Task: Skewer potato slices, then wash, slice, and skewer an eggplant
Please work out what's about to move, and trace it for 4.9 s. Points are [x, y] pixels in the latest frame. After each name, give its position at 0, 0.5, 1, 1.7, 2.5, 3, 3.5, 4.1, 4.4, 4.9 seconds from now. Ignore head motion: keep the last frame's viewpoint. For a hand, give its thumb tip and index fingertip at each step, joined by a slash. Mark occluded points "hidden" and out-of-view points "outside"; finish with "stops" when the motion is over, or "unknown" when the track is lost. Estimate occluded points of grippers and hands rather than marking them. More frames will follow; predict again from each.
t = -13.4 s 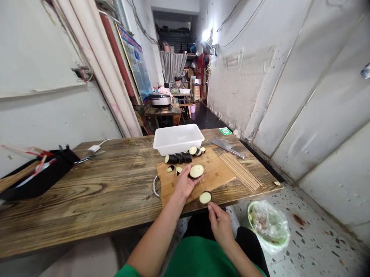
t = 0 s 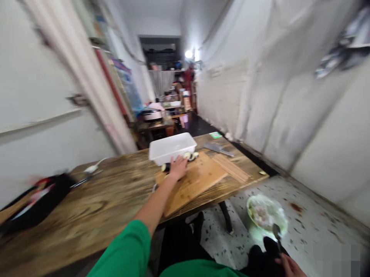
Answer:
bamboo skewer with small eggplant slice: [279, 241] [300, 271] [310, 254] [210, 202] stops
large eggplant slice: [276, 230] [298, 255] [307, 234] [203, 191] stops
right hand: [283, 255]/[279, 256] outside [303, 262]/[296, 258] [213, 211]/[212, 209] [213, 206]/[212, 208] stops

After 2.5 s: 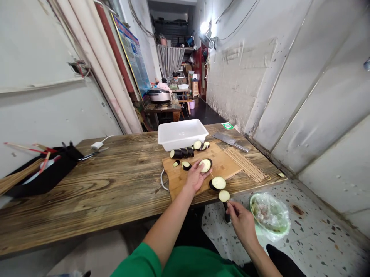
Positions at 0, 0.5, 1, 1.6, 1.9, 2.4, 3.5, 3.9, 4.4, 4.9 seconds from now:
bamboo skewer with small eggplant slice: [224, 196] [224, 198] [224, 198] [224, 197] [224, 198] [224, 197] [217, 192] [217, 190] [215, 180] [213, 184]
large eggplant slice: [218, 183] [218, 184] [219, 184] [219, 183] [218, 184] [219, 183] [213, 180] [214, 178] [213, 168] [212, 172]
left hand: [204, 164]/[202, 161] [203, 163]/[203, 161] [204, 163]/[203, 161] [204, 163]/[203, 161] [203, 162]/[203, 161] [206, 163]/[206, 162] [205, 160]/[206, 162] [208, 162]/[208, 163] [210, 165]/[213, 166] [208, 165]/[215, 168]
right hand: [229, 204]/[226, 204] [230, 205]/[227, 205] [230, 205]/[227, 205] [230, 204]/[226, 204] [230, 204]/[225, 205] [229, 203]/[225, 205] [221, 199]/[217, 200] [221, 197]/[217, 197] [218, 186]/[214, 189] [216, 193]/[210, 198]

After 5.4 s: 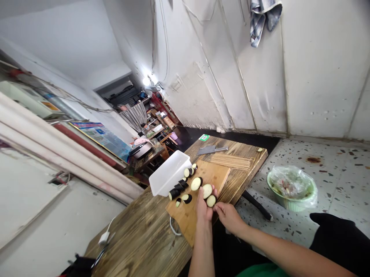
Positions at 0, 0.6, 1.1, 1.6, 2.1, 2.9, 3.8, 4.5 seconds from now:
bamboo skewer with small eggplant slice: [211, 201] [215, 210] [215, 208] [218, 201] [217, 201] [217, 210] [225, 190] [215, 207]
large eggplant slice: [206, 191] [208, 200] [208, 198] [211, 192] [211, 193] [208, 200] [215, 181] [204, 199]
oval eggplant slice: [197, 184] [198, 191] [200, 191] [201, 188] [201, 189] [197, 194] [206, 173] [195, 192]
left hand: [202, 187]/[207, 186] [193, 186]/[199, 185] [197, 186]/[201, 185] [184, 197]/[181, 192] [192, 196]/[188, 190] [193, 188]/[196, 187] [201, 199]/[200, 195] [196, 200]/[200, 194]
right hand: [216, 206]/[214, 214] [221, 215]/[219, 224] [222, 215]/[219, 222] [222, 206]/[222, 213] [221, 206]/[223, 214] [220, 216]/[220, 222] [232, 196]/[234, 201] [221, 209]/[223, 216]

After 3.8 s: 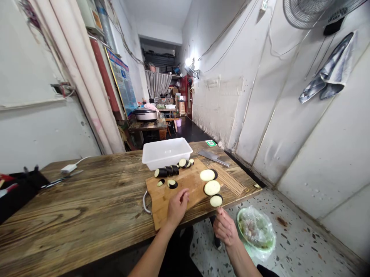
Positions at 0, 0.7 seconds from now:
bamboo skewer with small eggplant slice: [216, 201] [200, 209]
large eggplant slice: [212, 188] [195, 197]
oval eggplant slice: [208, 175] [189, 185]
right hand: [221, 210]/[220, 215] [206, 215]/[203, 222]

